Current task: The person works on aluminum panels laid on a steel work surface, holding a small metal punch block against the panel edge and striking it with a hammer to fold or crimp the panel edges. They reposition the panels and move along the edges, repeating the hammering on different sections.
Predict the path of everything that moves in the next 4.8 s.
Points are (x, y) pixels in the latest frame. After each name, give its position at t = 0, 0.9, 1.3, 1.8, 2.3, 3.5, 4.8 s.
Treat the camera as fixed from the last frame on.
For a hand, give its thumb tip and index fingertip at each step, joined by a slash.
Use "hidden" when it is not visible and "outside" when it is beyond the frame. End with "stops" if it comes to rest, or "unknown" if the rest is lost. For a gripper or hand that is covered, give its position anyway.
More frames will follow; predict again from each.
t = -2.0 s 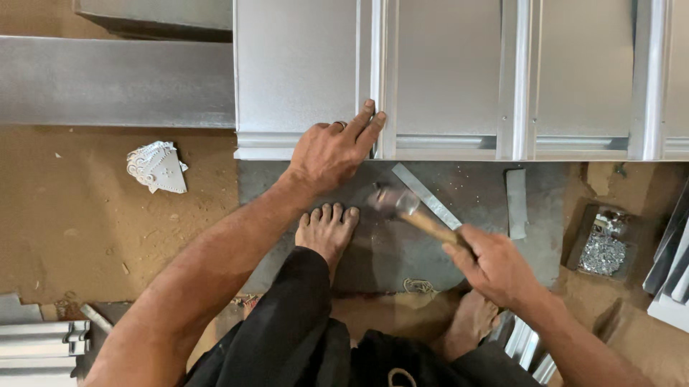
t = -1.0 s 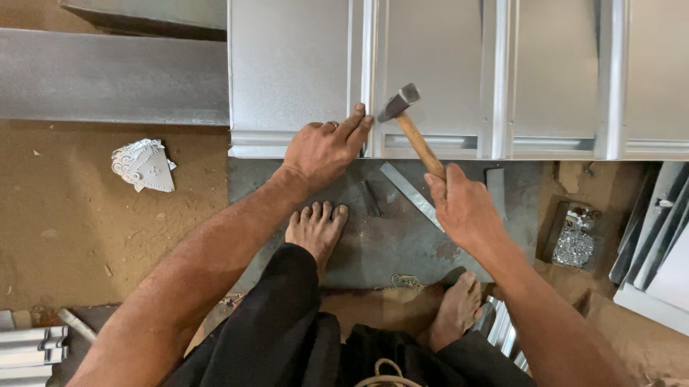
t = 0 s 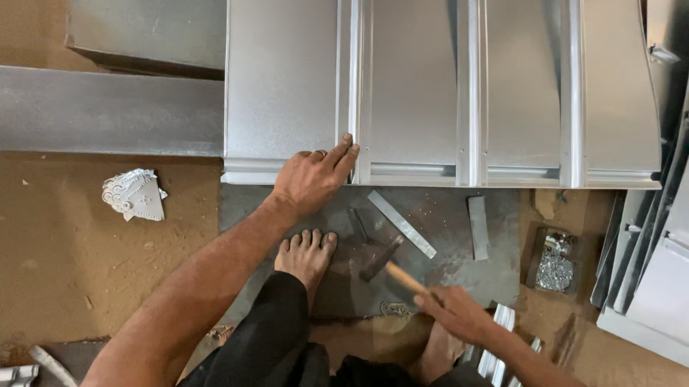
wooden-handled hammer: (403, 277) (388, 294) (388, 294) (388, 294) (397, 300) (376, 160) (404, 134)
large ribbed aluminum panel: (441, 91) (418, 102) (392, 114) (407, 120) (440, 98) (434, 90) (434, 90)
stout steel punch: hidden (305, 165) (317, 158) (306, 177) (331, 108) (353, 74) (350, 137)
left hand: (335, 167)/(351, 145) (290, 144)/(294, 146) (300, 134)/(304, 132) (291, 153)/(294, 157) (362, 115)/(331, 93) (378, 78)/(350, 43) (354, 148)/(352, 134)
right hand: (422, 302)/(438, 312) (369, 208)/(364, 205) (349, 165)/(354, 166) (364, 182)/(364, 190) (429, 312)/(435, 306) (398, 197)/(407, 188) (408, 157)/(401, 165)

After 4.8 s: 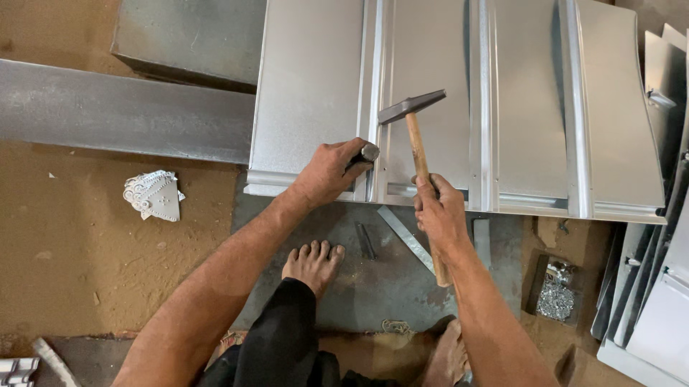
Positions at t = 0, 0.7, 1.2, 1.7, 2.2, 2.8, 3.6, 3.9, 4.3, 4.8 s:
wooden-handled hammer: (419, 156) (584, 182) (613, 272) (446, 326) (421, 332) stops
large ribbed aluminum panel: (458, 105) (458, 105) (458, 105) (462, 111) (515, 137) (439, 77) (405, 33) (400, 35) (436, 57) (424, 66)
stout steel punch: (365, 155) (364, 143) (332, 122) (366, 155) (403, 206) (281, 121) (274, 104) (367, 119) (386, 139) (382, 144)
left hand: (369, 165)/(368, 153) (370, 156)/(363, 145) (346, 128)/(343, 123) (385, 160)/(366, 155) (414, 207)/(402, 192) (310, 135)/(297, 131) (284, 126)/(262, 115) (369, 129)/(366, 119) (385, 121)/(386, 125) (384, 143)/(382, 133)
right hand: (419, 178)/(411, 185) (500, 231)/(487, 226) (503, 257)/(488, 253) (482, 354)/(491, 351) (524, 316)/(524, 312) (549, 290)/(556, 287) (616, 324)/(621, 322) (530, 234)/(528, 230) (498, 173)/(497, 170) (488, 164)/(492, 163)

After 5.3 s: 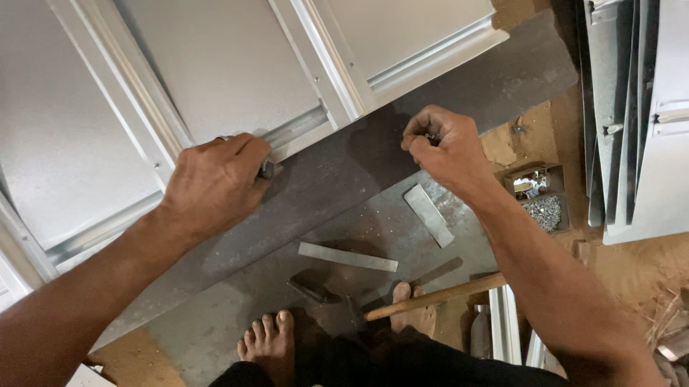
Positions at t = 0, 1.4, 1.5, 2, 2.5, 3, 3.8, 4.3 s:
wooden-handled hammer: (420, 301) (420, 301) (420, 301) (420, 243) (463, 118) (475, 113) (473, 117) outside
large ribbed aluminum panel: (205, 86) (191, 89) (188, 91) (164, 86) stops
stout steel punch: (267, 170) (275, 170) (277, 170) (357, 55) (372, 103) (373, 90) (325, 43) (280, 149)
left hand: (265, 168)/(256, 160) (279, 171)/(263, 162) (279, 173)/(264, 163) (378, 71)/(376, 44) (387, 112)/(388, 89) (385, 106)/(393, 77) (323, 32)/(330, 35) (289, 155)/(275, 145)
right hand: (415, 141)/(407, 139) (403, 222)/(415, 220) (421, 282)/(435, 274) (460, 268)/(474, 268) (510, 186)/(526, 198) (517, 179)/(524, 189) (468, 174)/(475, 178) outside/(682, 165)

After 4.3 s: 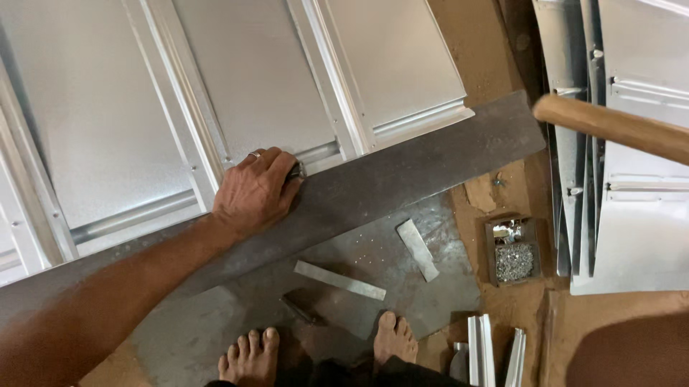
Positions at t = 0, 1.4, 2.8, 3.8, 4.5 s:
wooden-handled hammer: (619, 127) (446, 194) (386, 329) (386, 329) (458, 222)
large ribbed aluminum panel: (221, 102) (210, 106) (240, 125) (224, 123) (190, 126)
stout steel punch: (295, 172) (301, 177) (290, 176) (296, 180) (362, 129)
left hand: (302, 178)/(291, 168) (297, 184)/(287, 171) (288, 186)/(273, 175) (287, 184)/(279, 176) (362, 147)/(353, 131)
right hand: (687, 203)/(619, 212) (435, 245)/(437, 237) (361, 169)/(364, 165) (392, 220)/(400, 219) (505, 274)/(524, 282)

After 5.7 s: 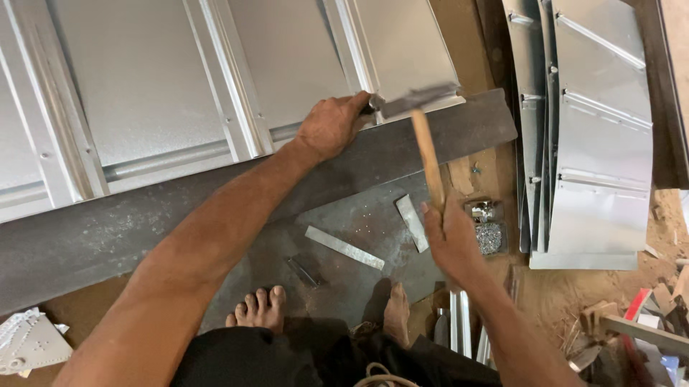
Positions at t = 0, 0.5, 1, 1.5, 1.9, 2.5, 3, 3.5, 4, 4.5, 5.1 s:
wooden-handled hammer: (428, 156) (501, 133) (378, 301) (378, 301) (378, 301) (378, 301) (378, 301) (361, 243) (300, 154) (443, 180) (380, 256)
large ribbed aluminum panel: (221, 86) (221, 86) (200, 87) (199, 118) (209, 110) (202, 114) (183, 115) (124, 110) stops
stout steel punch: (372, 104) (374, 110) (243, 143) (212, 170) (207, 156) (209, 159) (215, 169) (270, 131) (274, 137) (274, 126) (273, 128)
left hand: (370, 125)/(367, 109) (370, 120)/(365, 105) (258, 141)/(238, 137) (228, 175)/(203, 167) (224, 165)/(193, 152) (225, 165)/(200, 150) (227, 174)/(204, 164) (282, 144)/(274, 127) (283, 151)/(273, 126) (281, 142)/(268, 129) (280, 142)/(269, 126)
right hand: (432, 198)/(441, 201) (463, 190)/(461, 205) (393, 270)/(388, 263) (282, 249)/(288, 250) (300, 175)/(294, 171) (266, 150)/(283, 151) (347, 264)/(365, 258) (392, 260)/(400, 251) (339, 180)/(363, 183) (541, 172)/(503, 158) unknown

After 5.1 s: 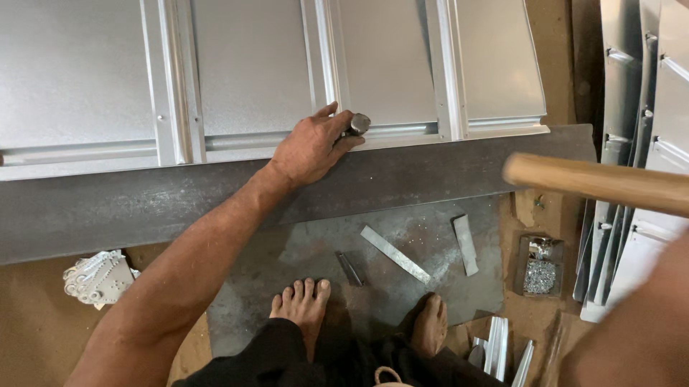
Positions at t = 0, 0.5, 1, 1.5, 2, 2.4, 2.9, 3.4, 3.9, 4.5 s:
wooden-handled hammer: (453, 272) (415, 288) (426, 313) (426, 313) (426, 313) (426, 313) (420, 294) (462, 194) (373, 168) (371, 164)
large ribbed aluminum panel: (274, 75) (274, 75) (288, 101) (277, 109) (279, 102) (289, 104) (258, 96) stops
stout steel punch: (356, 126) (296, 116) (272, 159) (284, 157) (286, 143) (286, 145) (280, 130) (329, 127) (329, 138) (327, 127)
left hand: (360, 140)/(352, 123) (314, 116)/(297, 123) (282, 163)/(265, 153) (287, 162)/(277, 148) (299, 151)/(275, 135) (296, 155)/(274, 139) (299, 144)/(278, 143) (332, 142)/(324, 131) (332, 146)/(328, 126) (330, 140)/(323, 125)

